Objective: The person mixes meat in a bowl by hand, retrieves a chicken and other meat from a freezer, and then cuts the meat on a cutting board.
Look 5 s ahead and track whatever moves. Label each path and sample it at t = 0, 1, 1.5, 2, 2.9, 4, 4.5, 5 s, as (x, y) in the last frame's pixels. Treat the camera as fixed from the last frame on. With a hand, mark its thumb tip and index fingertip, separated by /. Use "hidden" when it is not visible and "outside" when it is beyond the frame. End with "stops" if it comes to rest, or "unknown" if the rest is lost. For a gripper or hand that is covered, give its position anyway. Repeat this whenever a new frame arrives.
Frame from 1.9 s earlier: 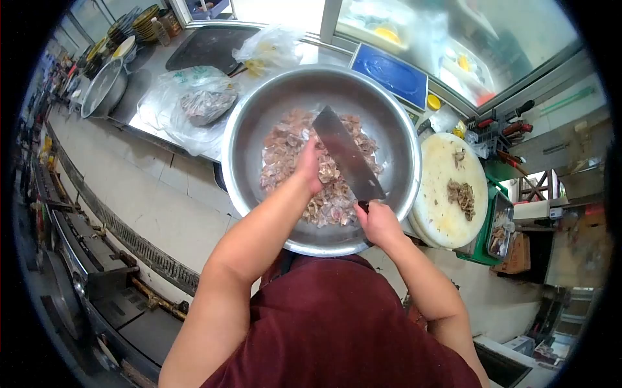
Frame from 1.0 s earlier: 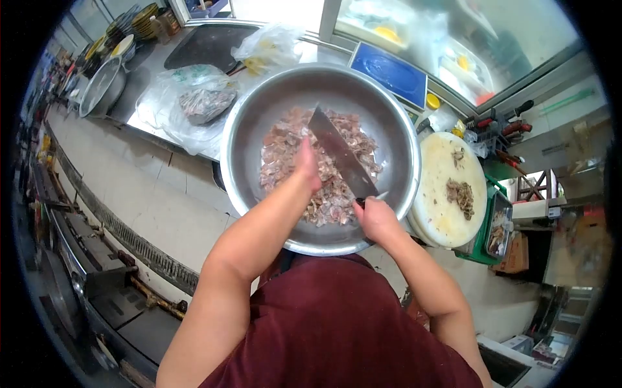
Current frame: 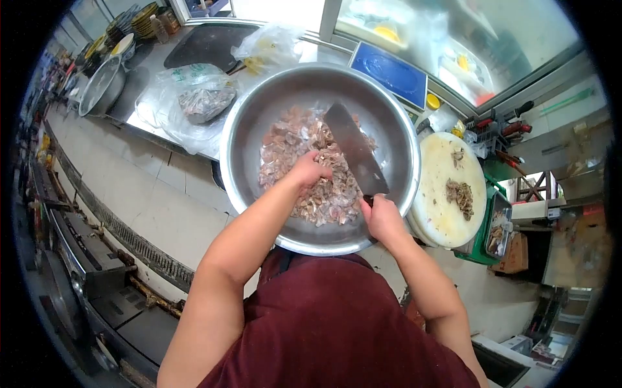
steel cleaver: (357, 152) (349, 149) (373, 138) (404, 149) (409, 159) (356, 138) (339, 159) (377, 135)
left hand: (331, 176)/(325, 154) (327, 168)/(330, 155) (322, 151)/(311, 137) (332, 174)/(342, 146) (312, 144)/(308, 132) (297, 149)/(289, 144) (301, 151)/(292, 148) (335, 160)/(335, 145)
right hand: (362, 202)/(374, 205) (358, 202)/(367, 209) (368, 190)/(379, 196) (387, 199)/(393, 206) (392, 209)/(397, 218) (362, 186)/(371, 183) (358, 196)/(366, 195) (374, 185)/(386, 188)

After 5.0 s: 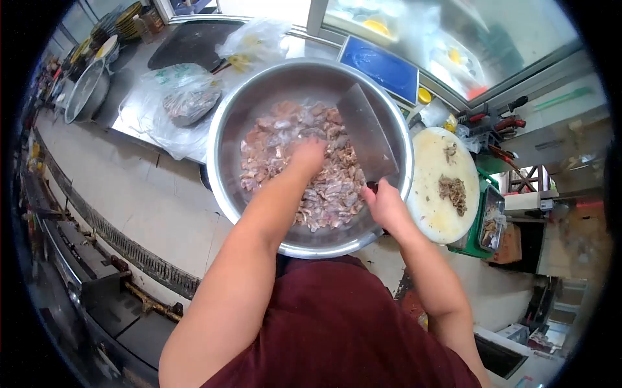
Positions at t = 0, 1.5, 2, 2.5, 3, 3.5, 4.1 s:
steel cleaver: (367, 136) (328, 148) (373, 142) (473, 217) (480, 208) (467, 178) (479, 227)
left hand: (324, 161)/(323, 145) (273, 136)/(269, 134) (309, 163)/(316, 149) (318, 155)/(317, 145) (307, 186)/(307, 170) (325, 197)/(339, 181) (426, 190)/(432, 169)
right hand: (365, 188)/(377, 190) (346, 183)/(356, 181) (362, 198)/(371, 202) (452, 247)/(451, 252) (470, 229)/(469, 233) (469, 211)/(473, 207) (471, 252)/(470, 257)

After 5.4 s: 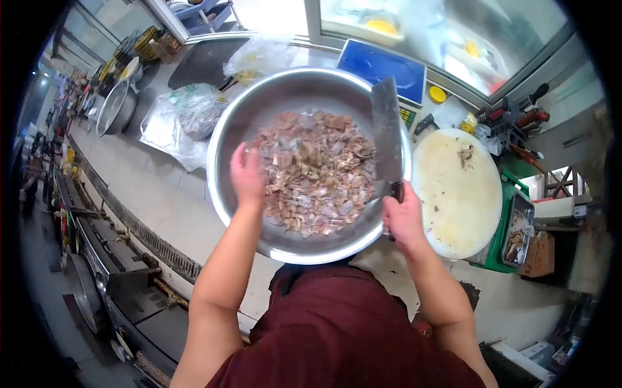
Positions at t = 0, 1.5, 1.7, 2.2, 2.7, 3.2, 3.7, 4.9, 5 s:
steel cleaver: (387, 136) (470, 203) stops
clear plastic bag of meat: (196, 119) (196, 119) (196, 119) (196, 116) (186, 115) (189, 127) (191, 123) (185, 146) (188, 143)
left hand: (255, 150)/(247, 145) (189, 142)/(187, 132) (179, 98)/(176, 79) (191, 124)/(202, 99) (187, 127)/(200, 105) (194, 116)/(201, 112) (192, 119)/(201, 112) (189, 169)/(205, 154) (192, 165)/(206, 153)
right hand: (386, 199)/(388, 183) (448, 228)/(460, 222) (367, 191)/(387, 182) (183, 145)/(188, 134) (185, 127)/(195, 119) (208, 132)/(221, 138) (211, 137)/(221, 142) (210, 226)/(219, 227) (224, 260)/(232, 261)

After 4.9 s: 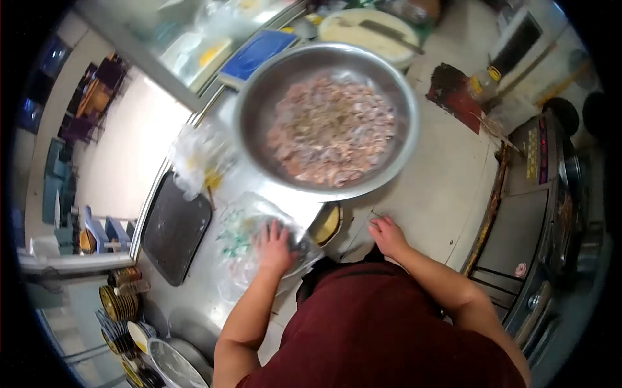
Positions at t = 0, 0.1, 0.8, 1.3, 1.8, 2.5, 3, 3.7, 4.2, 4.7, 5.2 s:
small clump of meat scraps: (344, 23) (344, 23) (344, 23) (343, 24) (347, 20) outside hidden hidden hidden hidden hidden
left hand: (297, 255)/(285, 229) (292, 253)/(283, 230) (317, 82)/(301, 74) (346, 31)/(336, 20) (348, 18)/(347, 19) outside outside outside outside unknown
right hand: (372, 227)/(373, 221) (406, 227)/(406, 222) (463, 230)/(463, 233) (502, 169)/(502, 170) (487, 87)/(487, 89) (461, 24)/(460, 26) (444, 0)/(445, 3) outside outside unknown

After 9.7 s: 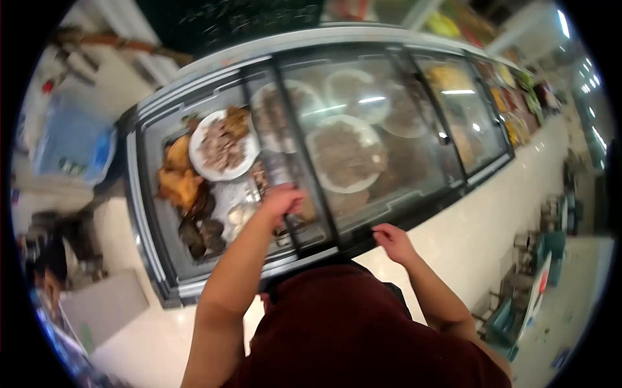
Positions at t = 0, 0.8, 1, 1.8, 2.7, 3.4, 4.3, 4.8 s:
sliding glass freezer lid: (352, 147) (349, 113) stops
yellow whole chicken: (180, 188) (180, 188) (180, 188) (183, 188) (265, 200) hidden hidden (185, 163)
dark brown chunk of meat: (202, 207) (202, 207) (202, 207) hidden (191, 200) (195, 199) (180, 195) (167, 199)
left hand: (304, 193)/(298, 196) (245, 207)/(242, 202) (187, 202)/(189, 202) (189, 202)/(189, 196) (189, 205)/(183, 193) (194, 210)/(192, 201) (192, 203)/(187, 189) (186, 178)/(186, 170)
right hand: (376, 236)/(375, 231) (351, 228)/(350, 224) (335, 231)/(334, 227) (295, 232)/(297, 226) (281, 193)/(279, 188) unknown

